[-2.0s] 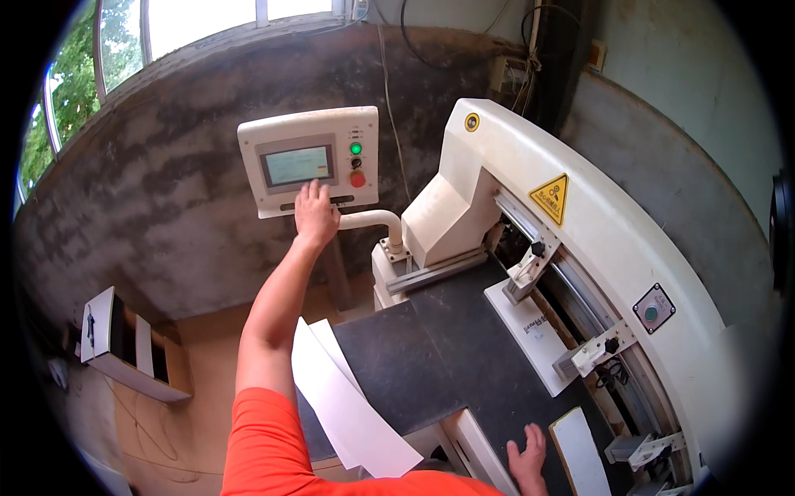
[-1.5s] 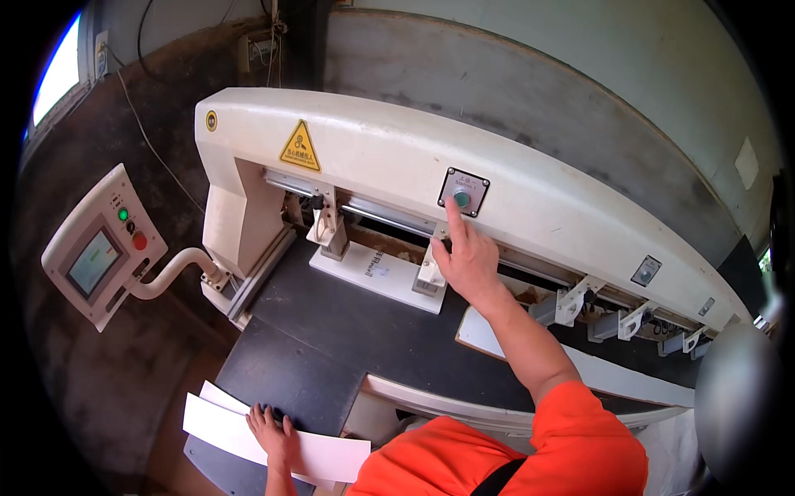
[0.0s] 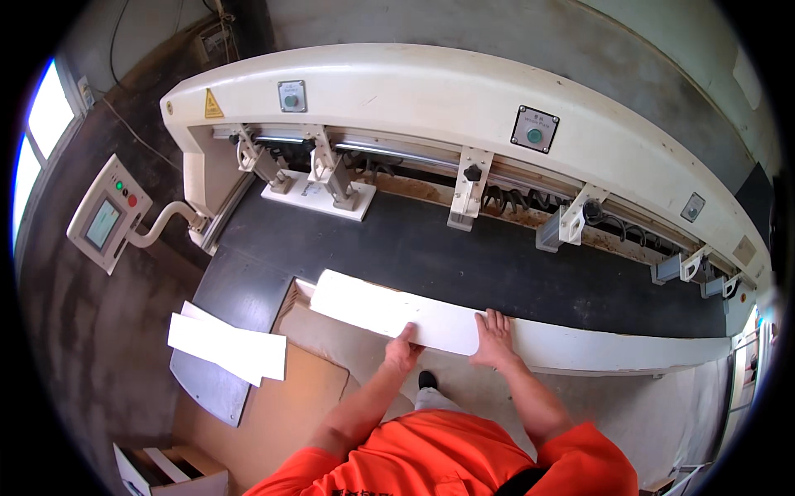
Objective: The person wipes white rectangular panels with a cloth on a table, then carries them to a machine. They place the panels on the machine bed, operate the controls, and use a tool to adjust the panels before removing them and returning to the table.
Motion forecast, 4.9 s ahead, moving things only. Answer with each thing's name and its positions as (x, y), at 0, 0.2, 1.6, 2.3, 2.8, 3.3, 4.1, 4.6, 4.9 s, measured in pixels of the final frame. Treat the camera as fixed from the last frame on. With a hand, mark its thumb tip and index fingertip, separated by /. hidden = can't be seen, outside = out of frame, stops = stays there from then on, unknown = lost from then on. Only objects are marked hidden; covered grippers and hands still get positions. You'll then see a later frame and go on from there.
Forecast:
long white board with dark underside: (478, 332) (458, 358) (117, 383) (43, 247) (73, 174) (113, 99) (133, 91) stops
left hand: (409, 322)/(411, 324) (365, 339)/(365, 337) (146, 373)/(142, 357) (46, 263)/(35, 249) (79, 191)/(75, 184) (139, 126)/(135, 112) (169, 176)/(165, 164) (180, 361)/(181, 353) (226, 362)/(228, 343)
right hand: (474, 359)/(484, 314) (550, 357)/(581, 354) (131, 403)/(130, 377) (100, 290)/(98, 268) (125, 222)/(134, 207) (179, 301)/(191, 302) (186, 358)/(195, 366) (212, 454)/(225, 463) (251, 468)/(266, 474)

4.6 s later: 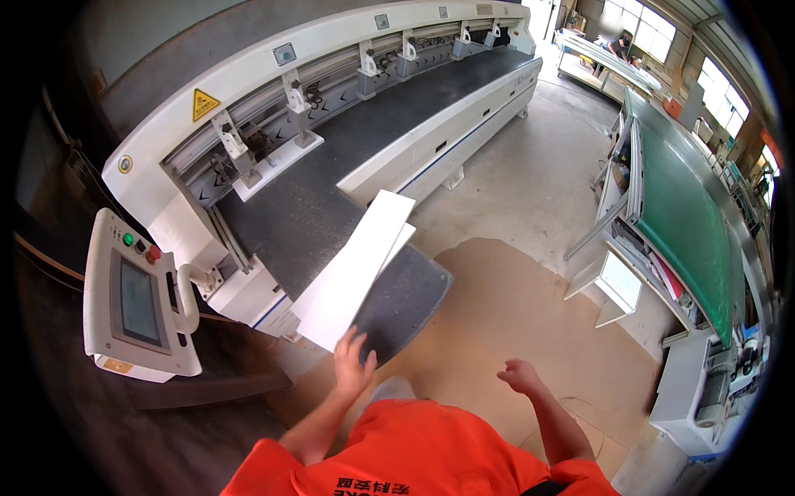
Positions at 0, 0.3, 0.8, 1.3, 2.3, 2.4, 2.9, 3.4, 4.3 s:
blue and black air blow gun: outside outside outside outside outside outside outside (541, 184) (443, 112)
left hand: (372, 353)/(364, 336) (388, 265)/(371, 247) (378, 216)/(357, 207) (447, 197)/(436, 193) (598, 399)/(601, 403) (588, 453)/(592, 458) outside (549, 253)/(545, 255) (354, 200)/(338, 204)
right hand: (499, 375)/(506, 368) (509, 291)/(513, 282) (565, 328)/(568, 325) (544, 181)/(544, 184) (502, 434)/(490, 436) (482, 430)/(473, 428) (528, 329)/(521, 324) (524, 184)/(517, 199) (454, 133)/(462, 136)

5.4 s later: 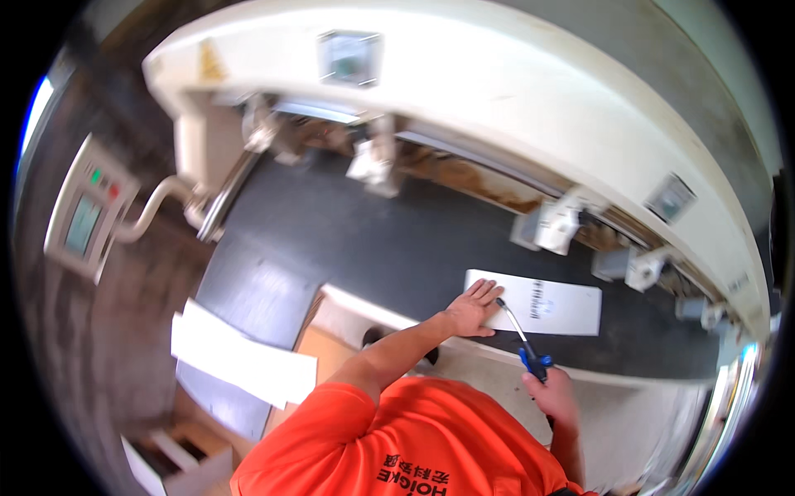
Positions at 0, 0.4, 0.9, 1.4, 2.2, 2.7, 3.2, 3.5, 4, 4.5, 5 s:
white rectangular printed panel: (534, 304) (536, 305) (536, 305) (536, 305) (536, 305) (536, 305) (536, 305) (543, 310) (555, 322) (545, 320) (545, 320)
white rectangular printed panel: (242, 361) (244, 358) (240, 362) (254, 298) (348, 180) (353, 173) stops
blue and black air blow gun: (533, 360) (403, 349) (339, 355) (341, 321) (417, 311) (291, 117) (467, 284) (542, 409) (562, 394) (463, 340) (423, 347)
left hand: (490, 332)/(502, 301) (251, 346)/(215, 350) (238, 346)/(209, 360) (234, 312)/(229, 289) (364, 208)/(351, 182) (376, 224)/(364, 198) (446, 302)/(452, 274) (475, 334)/(498, 297) (485, 338)/(504, 304) outside outside
right hand: (529, 378)/(534, 384) (454, 349)/(458, 353) (410, 354)/(411, 342) (415, 328)/(417, 325) (441, 352)/(444, 359) (414, 230)/(432, 209) (428, 306)/(443, 293) (510, 415)/(513, 423) (526, 403)/(525, 414) (465, 344)/(472, 343) (440, 352)/(446, 346)

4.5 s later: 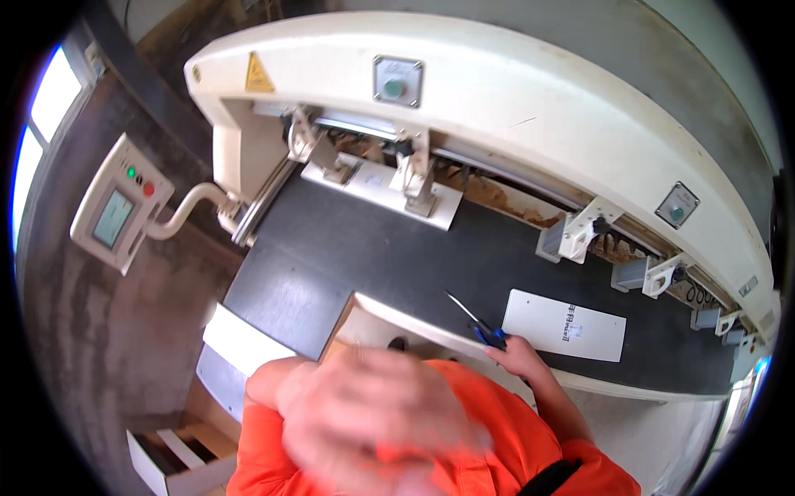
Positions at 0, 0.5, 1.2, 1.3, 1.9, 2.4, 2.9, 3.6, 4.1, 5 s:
blue and black air blow gun: (489, 335) (466, 341) (494, 336) (505, 338) (491, 353) (486, 356) (488, 339) (502, 359) (494, 365) (540, 366)
left hand: (405, 468)/(431, 459) (418, 483)/(435, 444) (388, 291)/(383, 295) (356, 286)/(358, 297) (341, 286)/(343, 291) (340, 287)/(342, 293) (340, 286)/(343, 292) (342, 288)/(344, 293) (365, 264)/(361, 270) (396, 225)/(376, 196)
right hand: (488, 349)/(494, 349) (464, 356)/(470, 352) (483, 343)/(486, 355) (493, 343)/(494, 358) (481, 361)/(488, 371) (477, 365)/(479, 370) (478, 344)/(479, 354) (489, 365)/(491, 374) (483, 372)/(491, 378) (525, 371)/(528, 381)

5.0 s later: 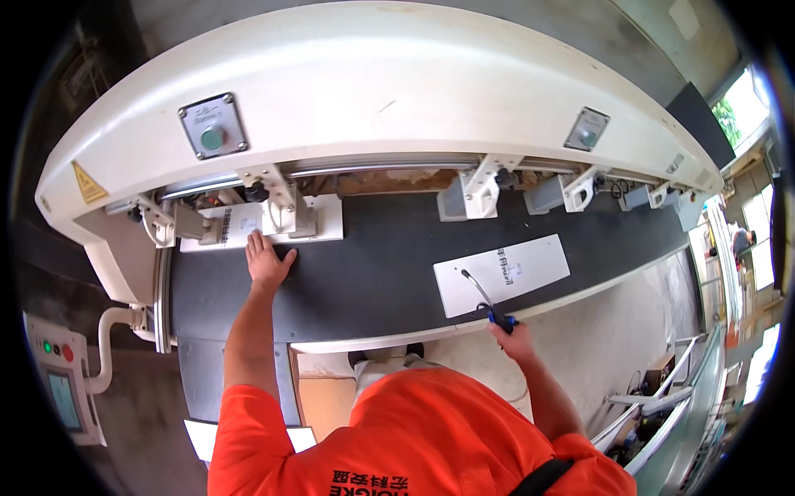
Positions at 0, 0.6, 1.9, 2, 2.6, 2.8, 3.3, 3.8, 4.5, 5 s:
white rectangular printed panel: (261, 224) (377, 244) (483, 248) stops
white rectangular printed panel: (248, 443) (248, 443) (251, 412) (252, 408) (238, 355) (248, 341) (282, 321) (320, 313) (316, 288) (261, 233)
blue and black air blow gun: (499, 319) (494, 321) (399, 320) (398, 324) (414, 328) (429, 333) (423, 307) (414, 320) (417, 320) (399, 323)
left hand: (292, 252)/(259, 232) (417, 269)/(399, 249) (313, 395)/(269, 392) (327, 393)/(277, 383) (281, 328)/(280, 313) (286, 337)/(259, 321) (305, 333)/(291, 299) (350, 312)/(311, 274) (346, 309)/(336, 259) (275, 250)/(275, 232)
right hand: (488, 330)/(496, 336) (491, 332)/(501, 302) (399, 338)/(403, 325) (398, 339)/(403, 326) (411, 343)/(417, 331) (424, 348)/(432, 341) (419, 319)/(437, 313) (411, 330)/(423, 332) (411, 330)/(419, 331) (391, 333)/(400, 322)

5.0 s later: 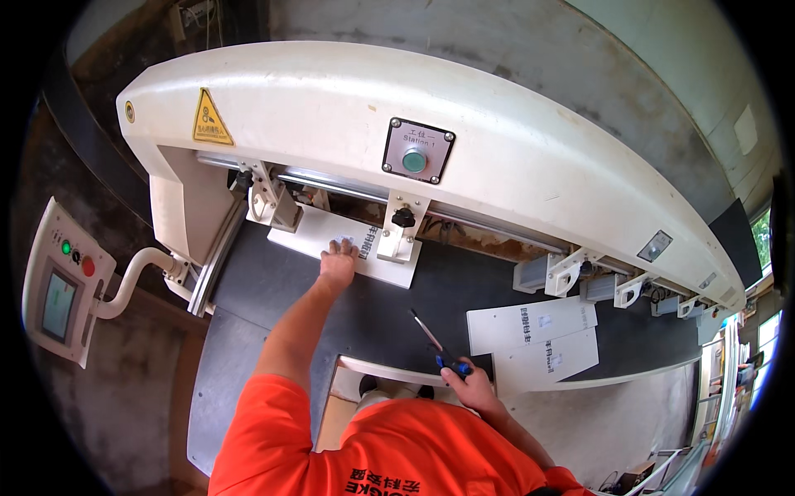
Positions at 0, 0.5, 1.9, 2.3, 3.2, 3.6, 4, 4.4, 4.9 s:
blue and black air blow gun: (452, 365) (463, 266) (500, 471) (557, 441) (512, 473) (474, 443) (402, 418) (309, 421) (305, 421)
left hand: (348, 265)/(353, 249) (348, 290)/(351, 274) (375, 349)/(363, 332) (530, 460)/(546, 441) (508, 478)/(492, 470) (469, 455)/(454, 437) (403, 430)/(391, 433) (317, 423)/(320, 431) (310, 423)/(313, 431)
right hand: (444, 372)/(451, 364) (456, 279)/(475, 267) (493, 476)/(496, 478) (546, 456)/(553, 437) (509, 444)/(510, 443) (492, 455)/(492, 455) (463, 465)/(463, 465) (463, 454)/(465, 454) (467, 450)/(470, 455)

